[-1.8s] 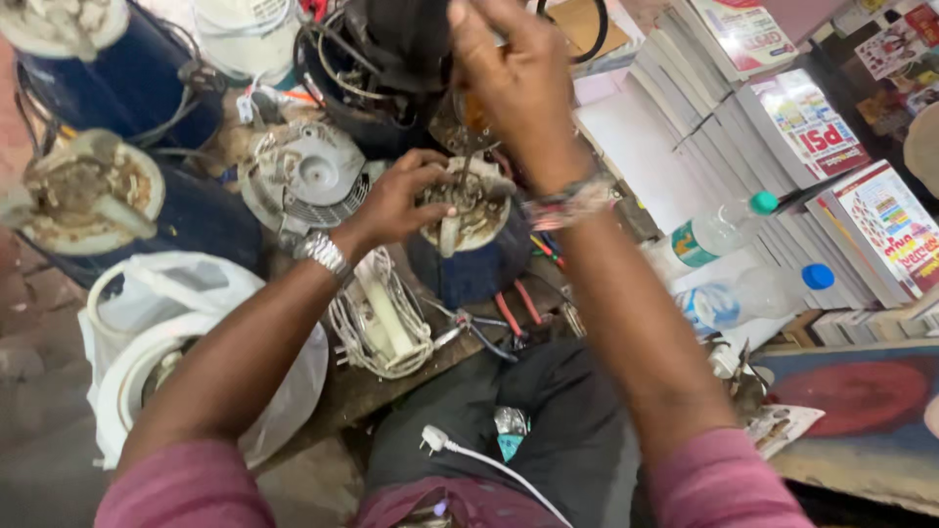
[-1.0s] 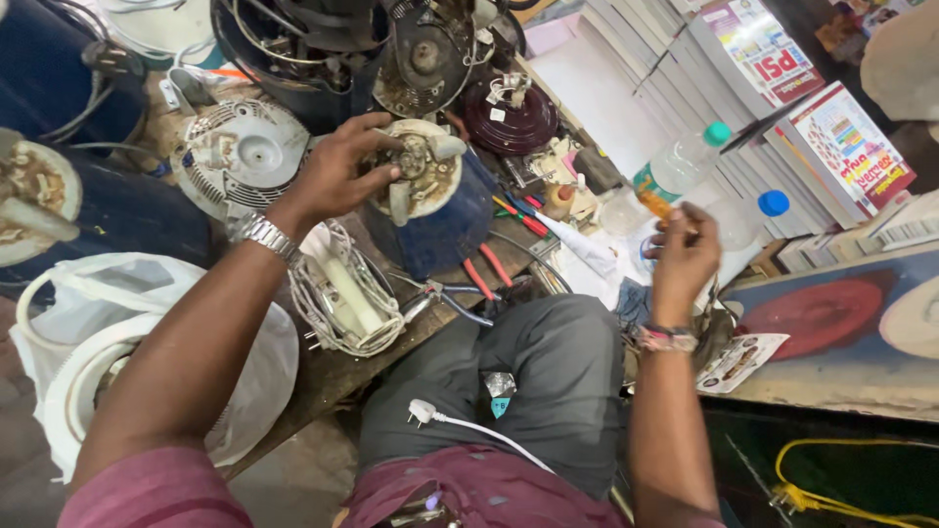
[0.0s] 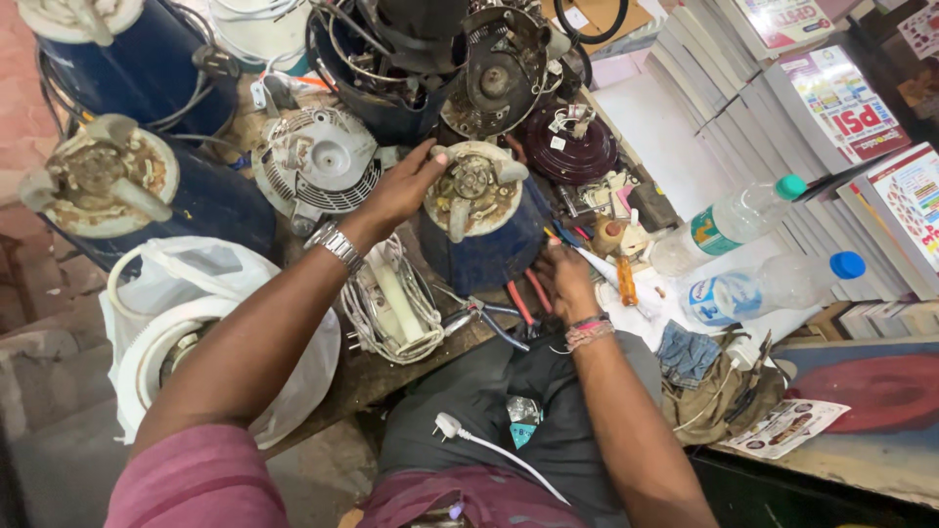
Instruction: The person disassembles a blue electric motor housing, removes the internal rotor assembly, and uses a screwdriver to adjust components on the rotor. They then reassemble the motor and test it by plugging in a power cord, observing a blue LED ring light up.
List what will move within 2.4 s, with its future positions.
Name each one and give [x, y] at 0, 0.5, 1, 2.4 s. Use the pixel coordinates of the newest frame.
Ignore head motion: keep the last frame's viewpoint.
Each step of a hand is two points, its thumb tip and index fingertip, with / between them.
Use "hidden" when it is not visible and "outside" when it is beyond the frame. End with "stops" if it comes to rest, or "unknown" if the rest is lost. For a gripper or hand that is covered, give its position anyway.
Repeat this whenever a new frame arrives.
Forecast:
blue motor housing: [484, 220] [480, 220] [493, 171] [473, 223]
left hand: [444, 155]/[433, 140] [435, 142]/[445, 156] [403, 138]/[423, 181] [417, 154]/[418, 182]
right hand: [551, 234]/[540, 237] [538, 227]/[533, 232] [544, 162]/[560, 144] [490, 297]/[496, 270]

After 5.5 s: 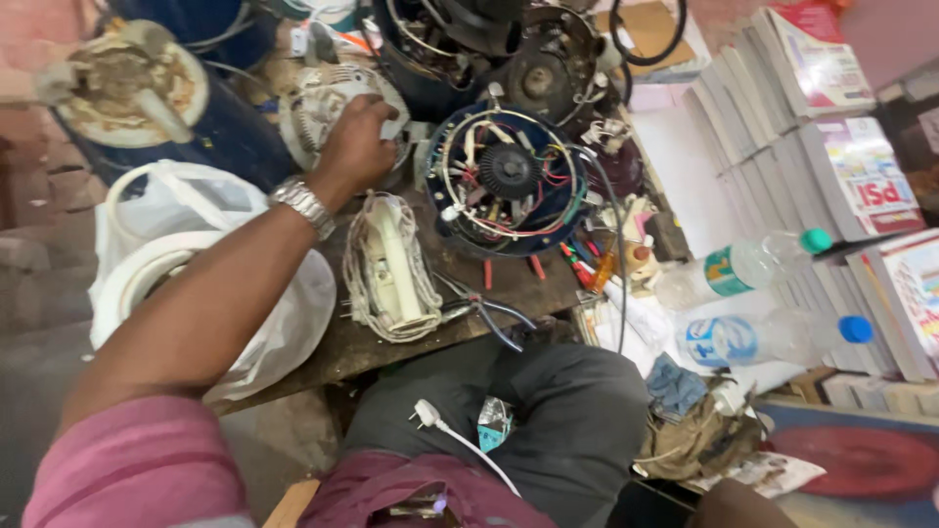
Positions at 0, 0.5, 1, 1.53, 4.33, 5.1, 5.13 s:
left hand: [384, 144]/[393, 116] [380, 143]/[391, 115] [382, 143]/[392, 115] [381, 138]/[393, 118] [396, 144]/[412, 126] [402, 179]/[403, 164] [403, 178]/[408, 164]

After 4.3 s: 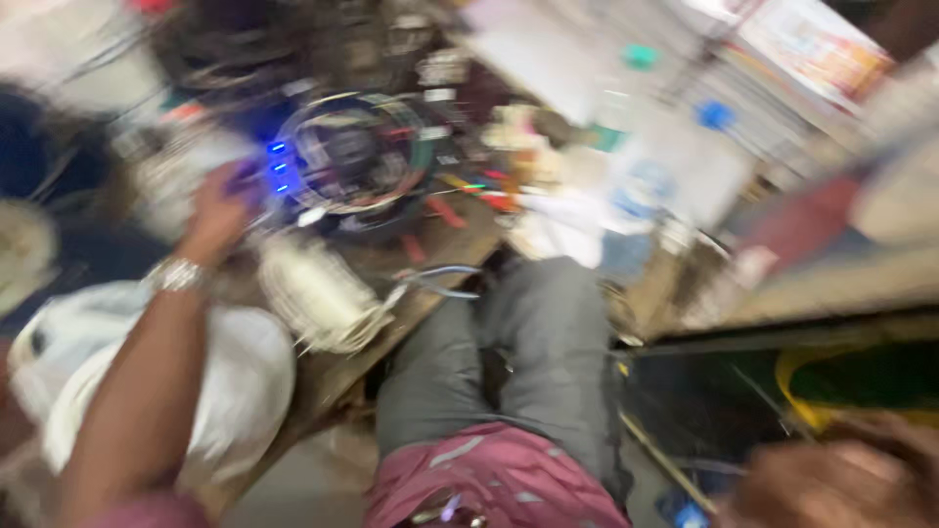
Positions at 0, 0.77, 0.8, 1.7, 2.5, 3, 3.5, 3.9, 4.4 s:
left hand: [262, 189]/[269, 165] [291, 217]/[284, 203] [290, 215]/[287, 201] [286, 205]/[286, 186] [271, 198]/[290, 187] [265, 205]/[277, 181] [267, 205]/[275, 181] [282, 211]/[291, 199] [279, 213]/[292, 192]
right hand: [747, 375]/[832, 365] [411, 238]/[442, 149] [411, 239]/[442, 149] [417, 235]/[446, 154] [417, 237]/[452, 157] [436, 232]/[463, 170] [419, 245]/[443, 207] [443, 203]/[453, 200] [441, 218]/[451, 180]

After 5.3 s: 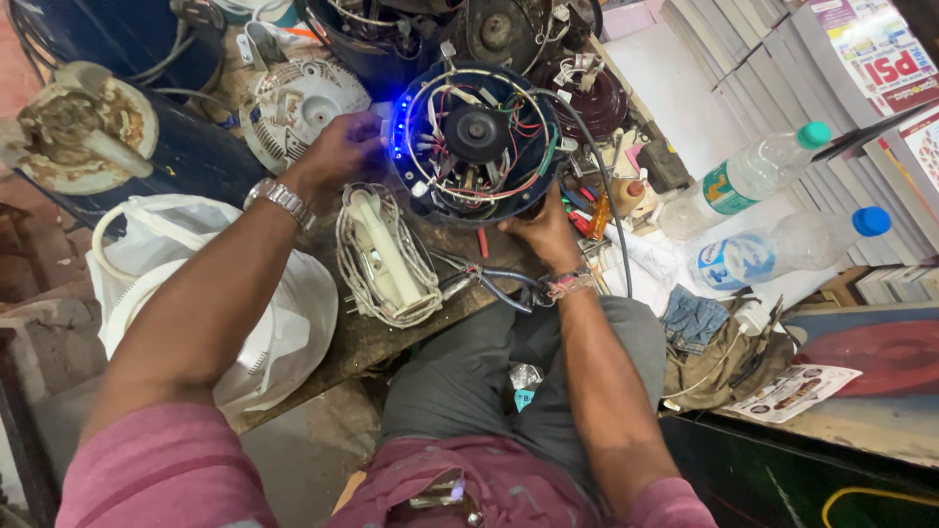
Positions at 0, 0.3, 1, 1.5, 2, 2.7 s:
blue motor housing: [474, 144] [464, 125] [461, 139] [471, 145] [468, 142] [452, 143]
left hand: [389, 142]/[393, 140] [372, 108]/[376, 107] [372, 127]/[382, 121] [388, 152]/[397, 143] [383, 146]/[380, 125] [369, 129]/[392, 95]
right hand: [495, 223]/[528, 161] [482, 216]/[514, 160] [474, 223]/[502, 177] [497, 225]/[538, 159] [490, 222]/[533, 159] [456, 229]/[528, 185]

